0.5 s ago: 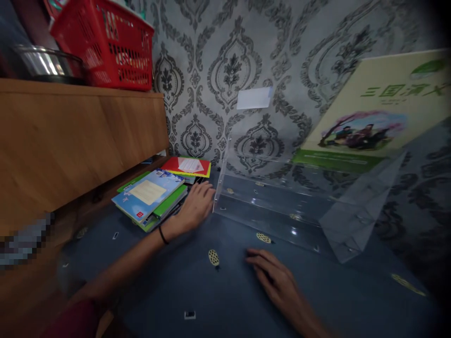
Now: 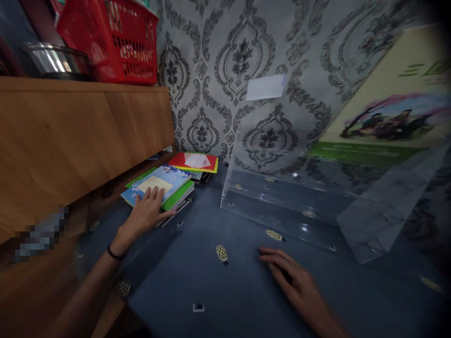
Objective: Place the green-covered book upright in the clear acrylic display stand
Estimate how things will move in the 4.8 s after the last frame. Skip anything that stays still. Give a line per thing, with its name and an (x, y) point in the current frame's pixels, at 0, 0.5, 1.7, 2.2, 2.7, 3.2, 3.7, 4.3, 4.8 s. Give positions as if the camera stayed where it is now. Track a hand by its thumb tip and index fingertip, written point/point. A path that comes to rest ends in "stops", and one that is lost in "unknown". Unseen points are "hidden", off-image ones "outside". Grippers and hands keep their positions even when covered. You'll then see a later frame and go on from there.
light blue illustrated storybook: (156, 186) (156, 187) (233, 280) (234, 276) (239, 274) (251, 268) (253, 304) (242, 289) (249, 288)
left hand: (172, 210)/(165, 190) (141, 210)/(157, 199) (194, 281)/(197, 276) (192, 217)/(190, 226) (186, 212)/(202, 223) (209, 260)/(217, 236) (218, 278)/(214, 260) (211, 262)/(216, 246) (215, 258)/(217, 238)
right hand: (267, 261)/(257, 262) (268, 264)/(257, 264) (293, 267)/(264, 268) (273, 288)/(264, 277) (276, 273)/(272, 270) (291, 272)/(287, 269) (309, 308)/(304, 294) (214, 269)/(207, 246) (264, 265)/(256, 251)

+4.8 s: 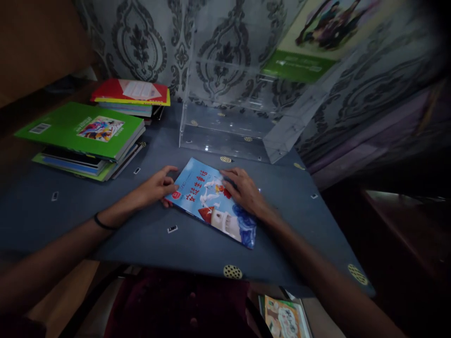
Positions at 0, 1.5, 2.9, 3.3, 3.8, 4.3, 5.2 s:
light blue illustrated storybook: (214, 199) (208, 210) (205, 201) (201, 205) (201, 206) (201, 199) (198, 203)
left hand: (183, 188)/(182, 173) (223, 196)/(230, 180) (229, 206)/(220, 215) (210, 180)/(214, 179) (210, 181)/(214, 180) (202, 252)/(215, 215) (178, 265)/(196, 216)
right hand: (222, 181)/(215, 173) (237, 167)/(225, 161) (235, 170)/(224, 167) (219, 162)/(207, 153) (228, 184)/(220, 170) (233, 186)/(222, 173) (232, 186)/(222, 174)

